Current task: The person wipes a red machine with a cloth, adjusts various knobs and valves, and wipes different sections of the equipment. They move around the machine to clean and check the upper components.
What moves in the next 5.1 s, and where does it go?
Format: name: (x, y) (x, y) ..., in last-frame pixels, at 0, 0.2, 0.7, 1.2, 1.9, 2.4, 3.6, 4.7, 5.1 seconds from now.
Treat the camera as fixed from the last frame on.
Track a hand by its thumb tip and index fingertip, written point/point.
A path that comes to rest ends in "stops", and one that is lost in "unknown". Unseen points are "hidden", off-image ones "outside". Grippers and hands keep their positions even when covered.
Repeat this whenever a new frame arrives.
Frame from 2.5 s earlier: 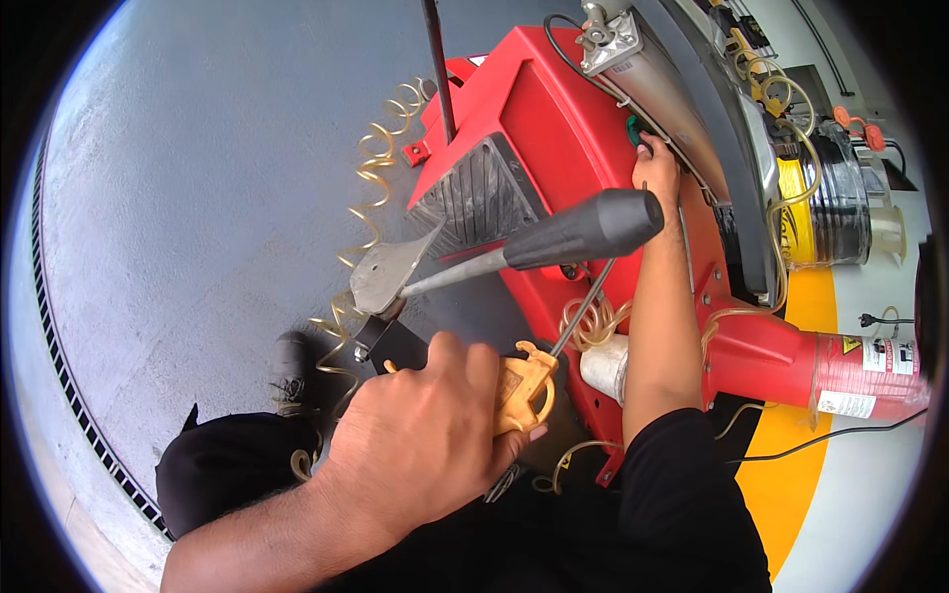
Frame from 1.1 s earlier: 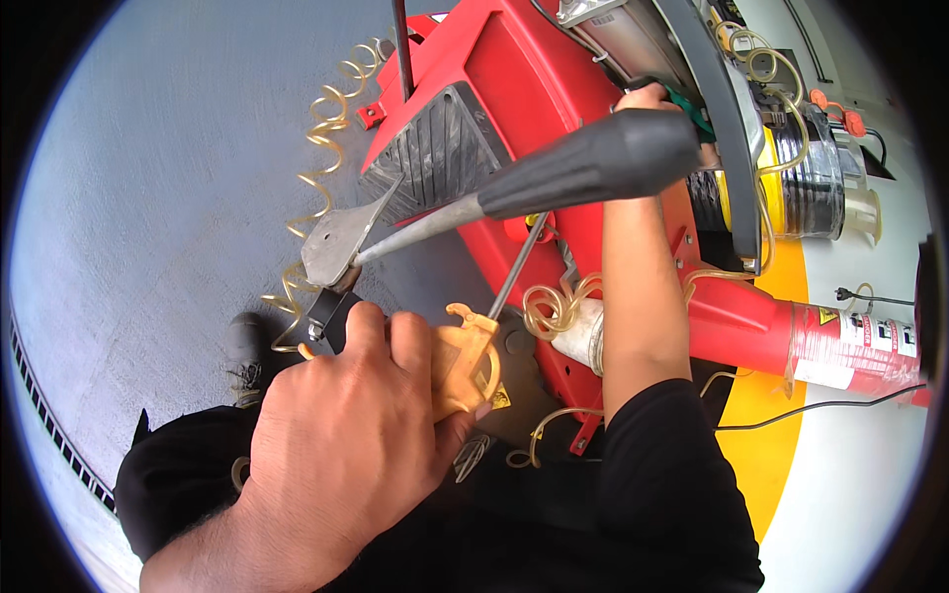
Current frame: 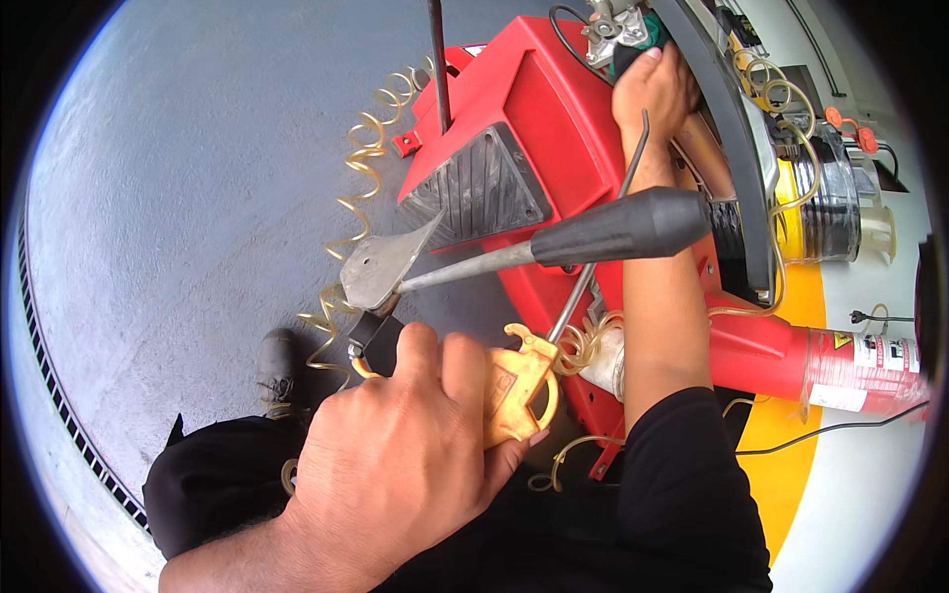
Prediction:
yellow air blow gun with long metal nozzle and coiled hose: (519, 385) (514, 378) (542, 394) (572, 403) (505, 364) (492, 393) (503, 549) (515, 531) (513, 535)
green and black cloth: (641, 42) (640, 55) (642, 57) (687, 144) (636, 104) (596, 210) (664, 243) (632, 441) (580, 376)
left hand: (513, 437)/(442, 377) (511, 426)/(440, 361) (527, 448)/(466, 373) (529, 450)/(475, 391) (523, 424)/(442, 355) (504, 446)/(456, 374) (517, 582)/(495, 515) (510, 560)/(506, 516) (506, 558)/(505, 524)
right hand: (649, 47)/(665, 36) (647, 62)/(660, 46) (637, 70)/(674, 52) (661, 141)/(700, 134) (646, 110)/(685, 128) (577, 225)/(596, 193) (662, 262)/(661, 252) (631, 447)/(640, 437) (559, 397)/(581, 374)

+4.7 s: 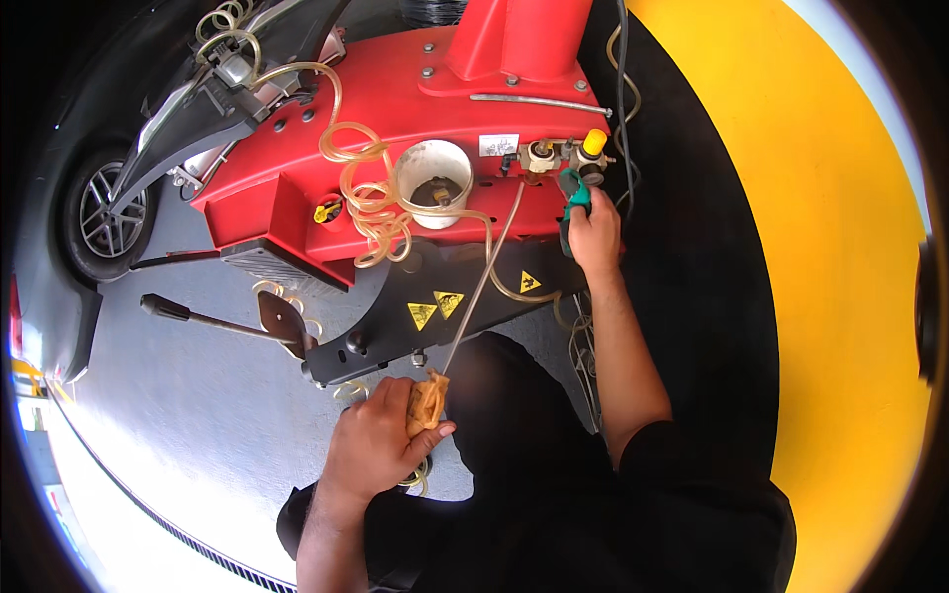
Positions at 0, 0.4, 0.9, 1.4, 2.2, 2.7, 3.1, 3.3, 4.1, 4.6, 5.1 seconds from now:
yellow air blow gun with long metal nozzle and coiled hose: (430, 400) (459, 403) (460, 411) (470, 408) (467, 402) (452, 394) (451, 388) (446, 392) (456, 391) (460, 409) (420, 441)
green and black cloth: (574, 197) (493, 216) (543, 217) (547, 226) (587, 232) (600, 193) (571, 195) (578, 200) (532, 249) (579, 249) (557, 241)
left hand: (453, 429)/(409, 394) (475, 429)/(436, 400) (461, 446)/(437, 415) (448, 436)/(442, 405) (442, 434)/(438, 401) (434, 424)/(427, 391) (440, 415)/(429, 384) (439, 417)/(424, 389) (455, 414)/(440, 389) (452, 432)/(441, 408) (400, 468)/(403, 450)
right hand: (580, 202)/(578, 185) (503, 246)/(495, 214) (557, 232)/(555, 218) (554, 233)/(552, 226) (596, 221)/(591, 214) (579, 197)/(609, 193) (559, 201)/(586, 187) (559, 218)/(585, 199) (535, 277)/(543, 246) (585, 260)/(587, 254) (564, 258)/(564, 244)

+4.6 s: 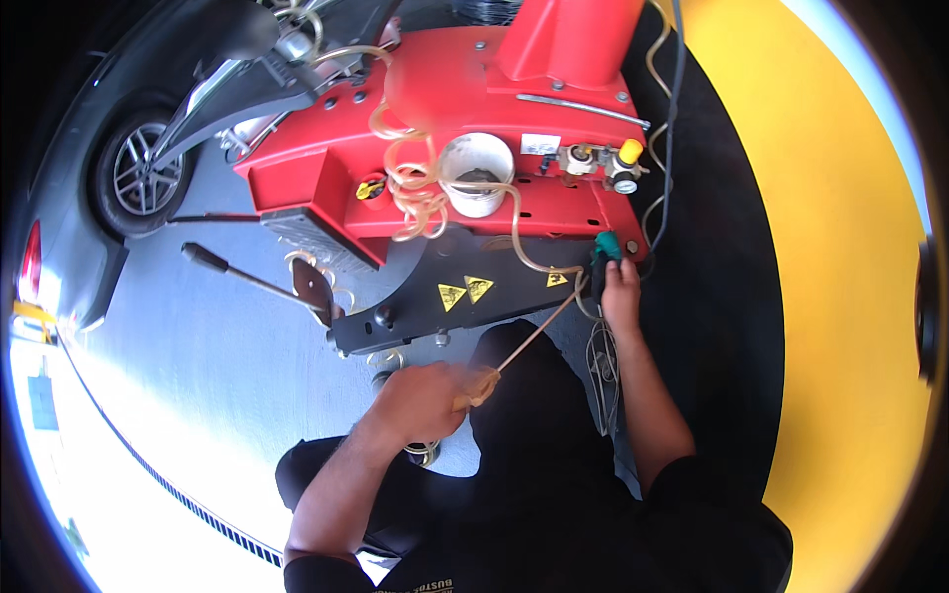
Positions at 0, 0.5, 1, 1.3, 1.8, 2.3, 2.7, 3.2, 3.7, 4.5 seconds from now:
yellow air blow gun with long metal nozzle and coiled hose: (477, 388) (435, 416) (385, 447) (348, 425) (341, 466) (323, 461) (320, 445) (270, 423) (298, 431) (294, 443)
green and black cloth: (605, 252) (585, 243) (577, 246) (575, 247) (598, 236) (446, 293) (472, 256) (424, 317) (450, 329) (393, 330)
left hand: (467, 410)/(459, 386) (412, 440)/(417, 423) (352, 466)/(366, 449) (316, 448)/(328, 431) (326, 485)/(329, 463) (306, 482)/(310, 461) (301, 456)/(303, 440) (257, 435)/(260, 419) (283, 445)/(290, 425) (285, 457)/(287, 436)
right hand: (609, 263)/(612, 258) (590, 260)/(591, 246) (583, 263)/(582, 247) (581, 266)/(582, 250) (587, 259)/(586, 237) (457, 315)/(450, 279) (475, 277)/(474, 244) (409, 330)/(419, 307) (441, 335)/(452, 325) (397, 333)/(381, 323)

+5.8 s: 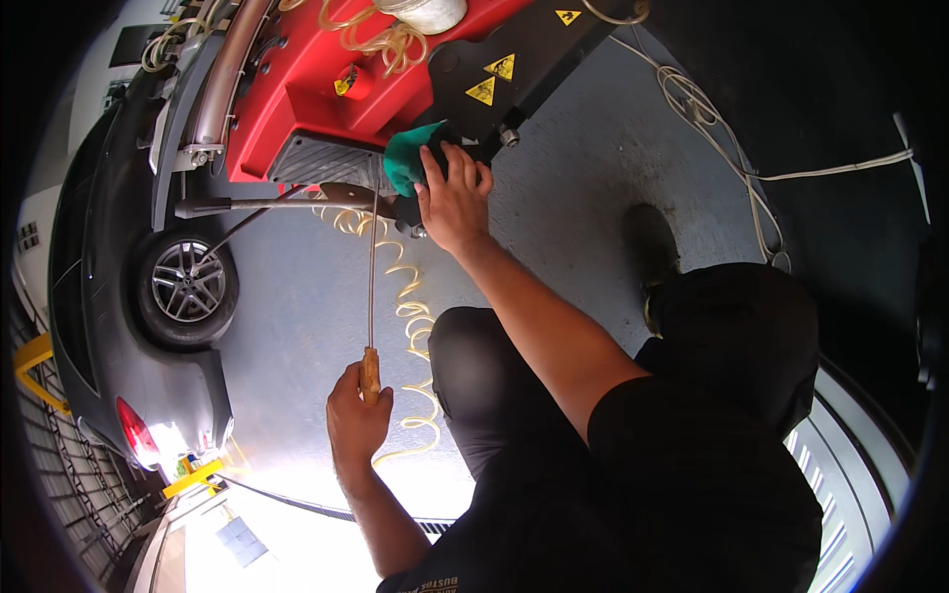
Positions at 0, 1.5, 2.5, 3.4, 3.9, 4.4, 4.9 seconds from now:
yellow air blow gun with long metal nozzle and coiled hose: (371, 372) (441, 378) (441, 382) (435, 385) (426, 376) (419, 373) (415, 374)
green and black cloth: (417, 156) (440, 134) (450, 167) (446, 197) (443, 195) (438, 194) (436, 199)
left hand: (386, 393)/(369, 372) (439, 399)/(426, 378) (446, 406)/(428, 388) (439, 403)/(424, 387) (430, 395)/(415, 375) (420, 394)/(406, 371) (417, 397)/(402, 376)
right hand: (422, 186)/(426, 156) (450, 152)/(463, 132) (464, 181)/(465, 153) (467, 211)/(437, 182) (475, 199)/(434, 180) (477, 218)/(433, 174) (460, 201)/(424, 164)

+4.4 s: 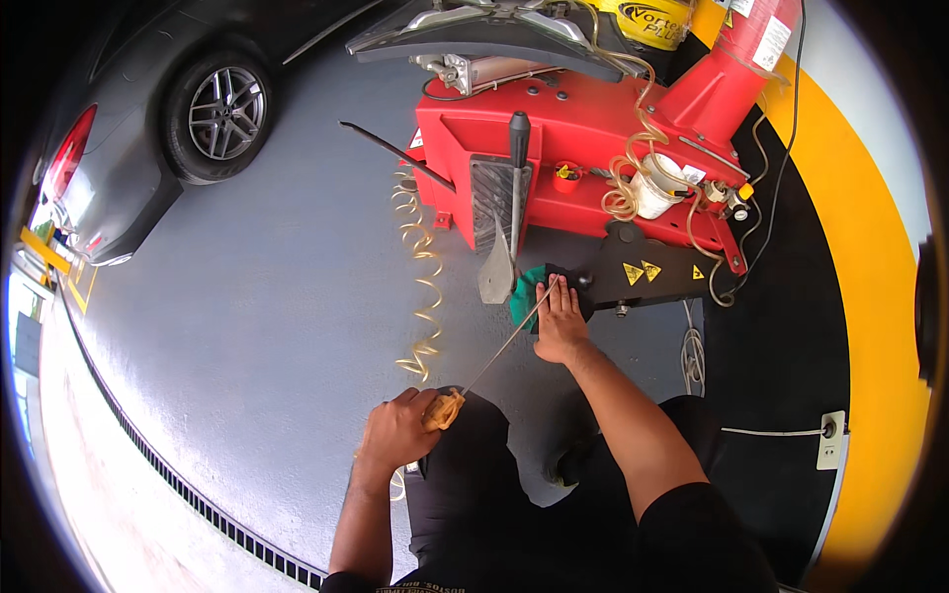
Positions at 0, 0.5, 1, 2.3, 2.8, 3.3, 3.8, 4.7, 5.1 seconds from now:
yellow air blow gun with long metal nozzle and coiled hose: (445, 409) (439, 408) (441, 515) (68, 269) hidden hidden hidden hidden hidden
green and black cloth: (534, 296) (523, 297) (546, 328) (614, 378) hidden hidden hidden hidden hidden
left hand: (430, 427)/(433, 399) (424, 427)/(425, 401) (424, 534)/(416, 510) (54, 314)/(84, 232) unknown
right hand: (543, 334)/(545, 282) (541, 314)/(536, 267) (571, 318)/(551, 316) (626, 389)/(622, 361) unknown

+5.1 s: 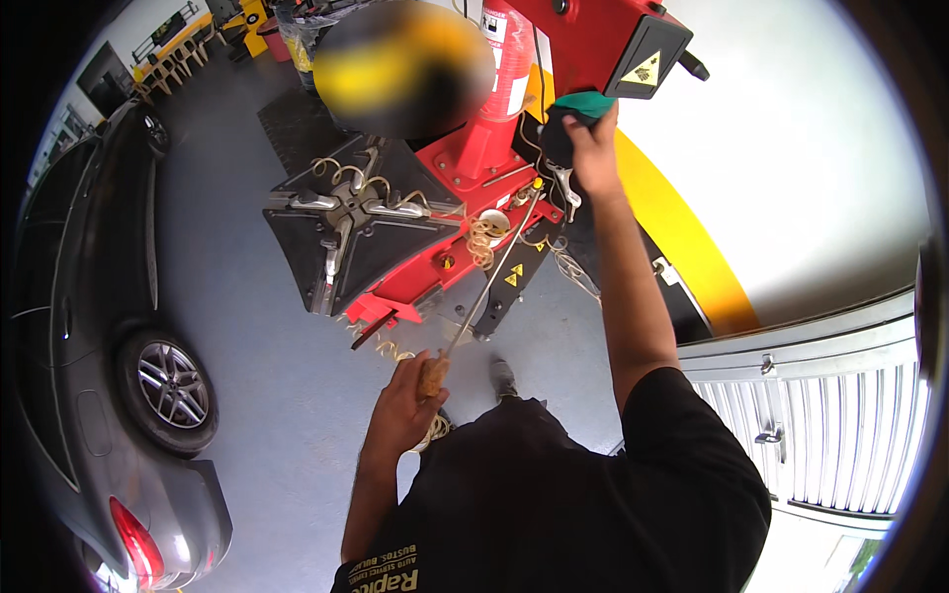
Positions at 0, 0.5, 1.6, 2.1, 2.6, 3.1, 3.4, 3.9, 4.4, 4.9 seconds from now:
yellow air blow gun with long metal nozzle and coiled hose: (433, 375) (435, 363) (410, 319) (410, 265) (367, 238) (369, 228) (368, 232) (368, 245) stops
green and black cloth: (575, 122) (566, 104) (599, 60) (598, 51) (627, 65) (593, 82) (581, 85) (596, 88) (590, 88) (584, 87)
left hand: (442, 392)/(428, 354) (447, 380)/(429, 341) (417, 349)/(407, 296) (414, 289)/(413, 245) (366, 255)/(383, 233) (364, 244)/(378, 222) (370, 249)/(386, 231) (366, 261)/(373, 231) stops
right hand: (576, 123)/(600, 98) (557, 99)/(601, 88) (612, 72)/(615, 35) (605, 69)/(613, 35) (601, 89)/(613, 47) (566, 131)/(573, 73) (572, 126)/(564, 75) (567, 126)/(568, 74) (562, 122)/(569, 82) (563, 126)/(571, 85)

